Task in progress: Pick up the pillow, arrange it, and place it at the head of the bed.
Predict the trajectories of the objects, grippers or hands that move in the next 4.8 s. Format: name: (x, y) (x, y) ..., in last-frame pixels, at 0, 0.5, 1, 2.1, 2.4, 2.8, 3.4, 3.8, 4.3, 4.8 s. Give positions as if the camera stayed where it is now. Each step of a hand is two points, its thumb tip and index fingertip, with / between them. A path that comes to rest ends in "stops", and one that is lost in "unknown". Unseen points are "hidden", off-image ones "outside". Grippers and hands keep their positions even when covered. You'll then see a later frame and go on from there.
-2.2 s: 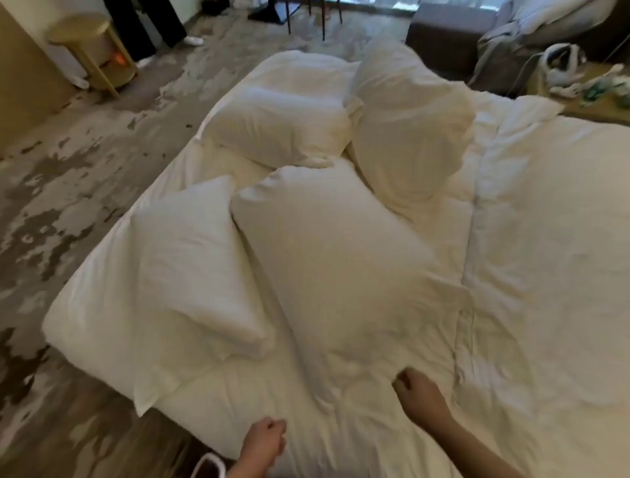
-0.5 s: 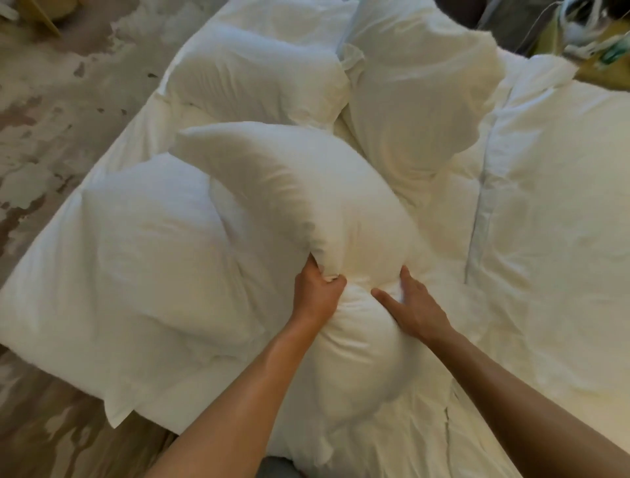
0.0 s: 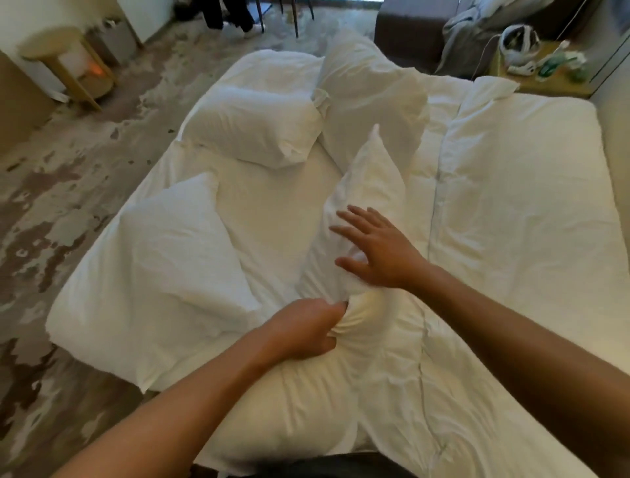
large white pillow: (330, 330) (357, 350) (381, 378) (416, 421) (429, 412) (420, 408) (410, 408) (392, 402) (381, 399) (461, 461)
left hand: (334, 335)/(347, 305) (330, 356)/(330, 330) (357, 337)/(329, 308) (389, 330)/(373, 320) (397, 309)/(385, 308) (371, 293)/(367, 298) (363, 285)/(356, 289) (358, 289)/(347, 293) (342, 284)/(344, 295) (413, 302)/(412, 311)
right hand: (336, 257)/(332, 227) (363, 266)/(393, 286) (422, 310)/(464, 355) (496, 402)/(538, 452) (524, 395)/(570, 440) (541, 412)/(553, 423) (578, 447)/(579, 474) (557, 452)/(562, 476) (556, 468)/(550, 456) outside

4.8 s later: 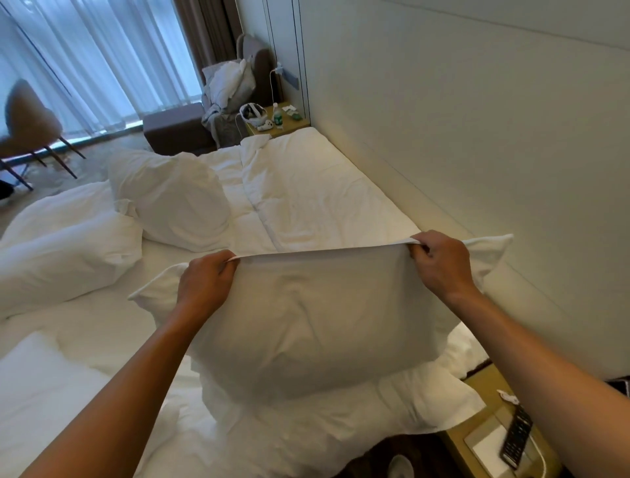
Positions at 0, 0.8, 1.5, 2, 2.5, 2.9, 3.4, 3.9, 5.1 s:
large white pillow: (320, 320) (415, 263) (394, 255) (406, 240) (402, 237) (403, 227) (452, 197) (444, 203) (426, 201)
left hand: (232, 258)/(239, 265) (325, 217)/(328, 227) (342, 230)/(342, 239) (338, 216)/(339, 227) (337, 208)/(336, 219) (343, 182)/(343, 194) (400, 144)/(398, 155) (389, 167)/(387, 177) (390, 179)/(389, 187)
right hand: (416, 244)/(409, 245) (489, 222)/(477, 227) (475, 232)/(471, 240) (472, 223)/(474, 235) (470, 220)/(469, 232) (482, 200)/(479, 214) (544, 201)/(536, 216) (510, 222)/(503, 237) (472, 218)/(468, 229)

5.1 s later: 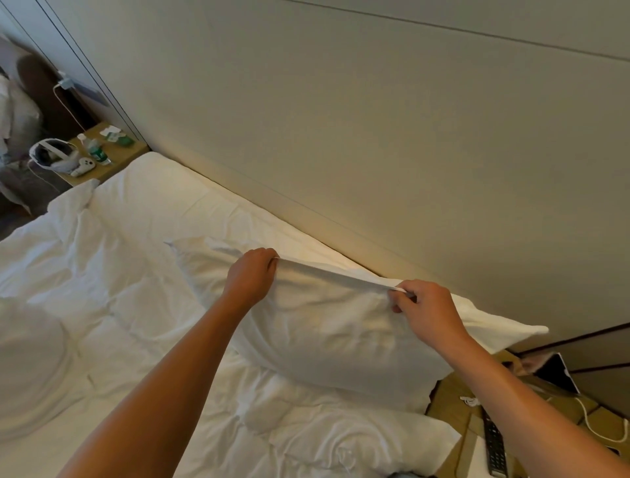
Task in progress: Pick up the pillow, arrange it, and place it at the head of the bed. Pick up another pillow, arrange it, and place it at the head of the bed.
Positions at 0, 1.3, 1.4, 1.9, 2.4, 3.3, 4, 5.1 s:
large white pillow: (335, 325) (347, 242) (346, 246) (350, 242) (360, 243) (331, 214) stops
left hand: (271, 255)/(274, 263) (317, 206)/(301, 186) (321, 231)/(300, 210) (348, 259)/(325, 232) (359, 262)/(334, 237) outside outside outside
right hand: (393, 289)/(395, 308) (389, 235)/(390, 223) (376, 252)/(383, 223) (380, 263)/(387, 236) (381, 250)/(392, 232) outside outside outside

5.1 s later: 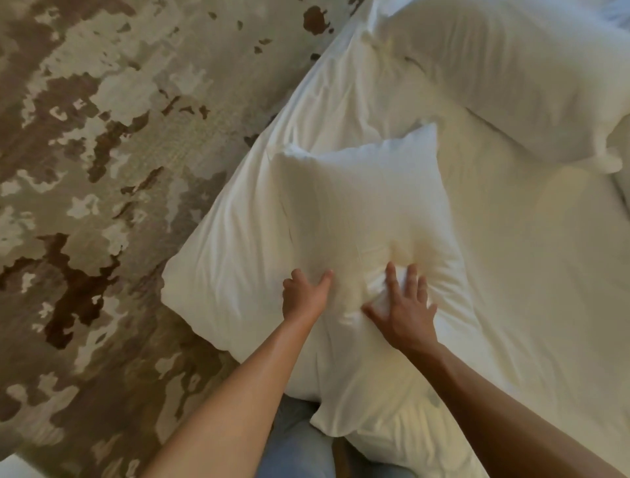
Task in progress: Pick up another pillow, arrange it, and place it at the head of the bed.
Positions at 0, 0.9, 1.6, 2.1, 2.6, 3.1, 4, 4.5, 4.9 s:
smaller white pillow: (369, 266) (383, 272) (516, 391) outside outside outside outside outside outside
left hand: (331, 268)/(298, 272) (367, 272)/(346, 270) outside outside outside/(610, 471) outside/(617, 470) (569, 461)/(554, 464) outside outside
right hand: (363, 304)/(393, 263) (394, 305)/(425, 266) outside outside outside outside outside outside outside

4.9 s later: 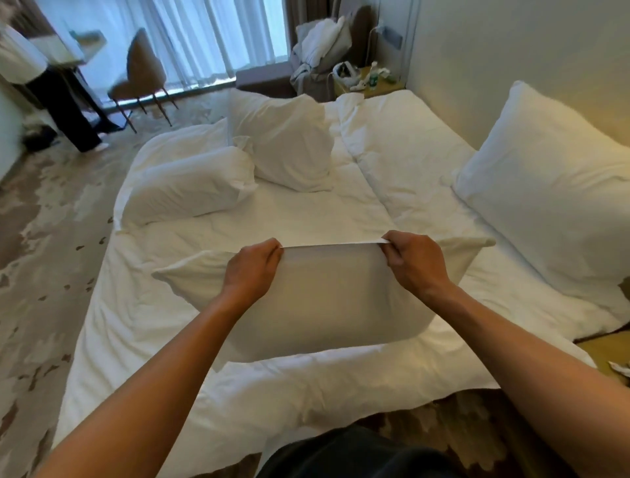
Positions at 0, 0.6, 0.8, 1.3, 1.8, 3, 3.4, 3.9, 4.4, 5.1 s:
smaller white pillow: (327, 299) (553, 293) (574, 292) (551, 203) (525, 206) (538, 186) (576, 169) (570, 175) (540, 143) (514, 164)
left hand: (279, 247)/(279, 256) (460, 234)/(457, 247) (488, 221)/(483, 235) (499, 159)/(490, 170) (482, 192)/(478, 197) (484, 162)/(478, 169) (534, 128)/(527, 138) (510, 151)/(504, 160) (502, 118)/(500, 116) (483, 193)/(463, 180)
right hand: (385, 241)/(382, 247) (591, 267)/(580, 273) (619, 265)/(607, 273) (607, 209)/(600, 220) (573, 245)/(576, 251) (596, 223)/(585, 227) outside (601, 214)/(590, 223) (577, 162)/(568, 171) (508, 180)/(516, 187)

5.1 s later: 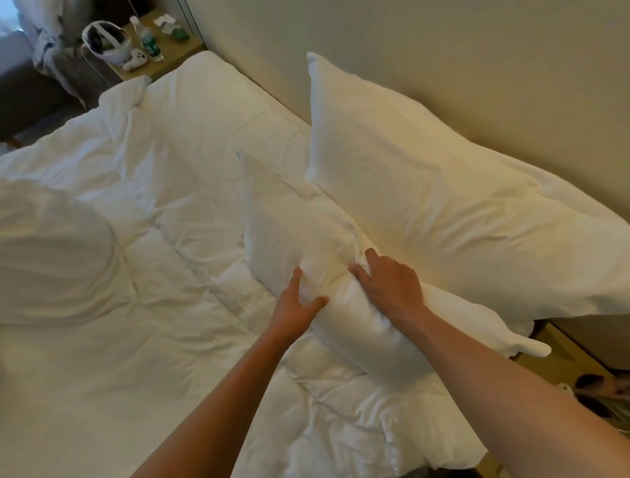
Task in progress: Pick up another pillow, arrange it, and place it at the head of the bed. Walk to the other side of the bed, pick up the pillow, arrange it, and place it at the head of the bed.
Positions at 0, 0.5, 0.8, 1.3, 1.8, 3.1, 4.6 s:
smaller white pillow: (345, 286) (412, 267) (404, 270) (387, 283) (415, 272) outside hidden
left hand: (327, 296)/(295, 265) (410, 268)/(366, 235) (393, 277)/(351, 242) (367, 282)/(318, 239) (403, 297)/(361, 262) outside unknown
right hand: (353, 264)/(369, 261) (438, 238)/(450, 255) (419, 249)/(425, 264) (399, 244)/(403, 257) (441, 248)/(446, 254) outside unknown

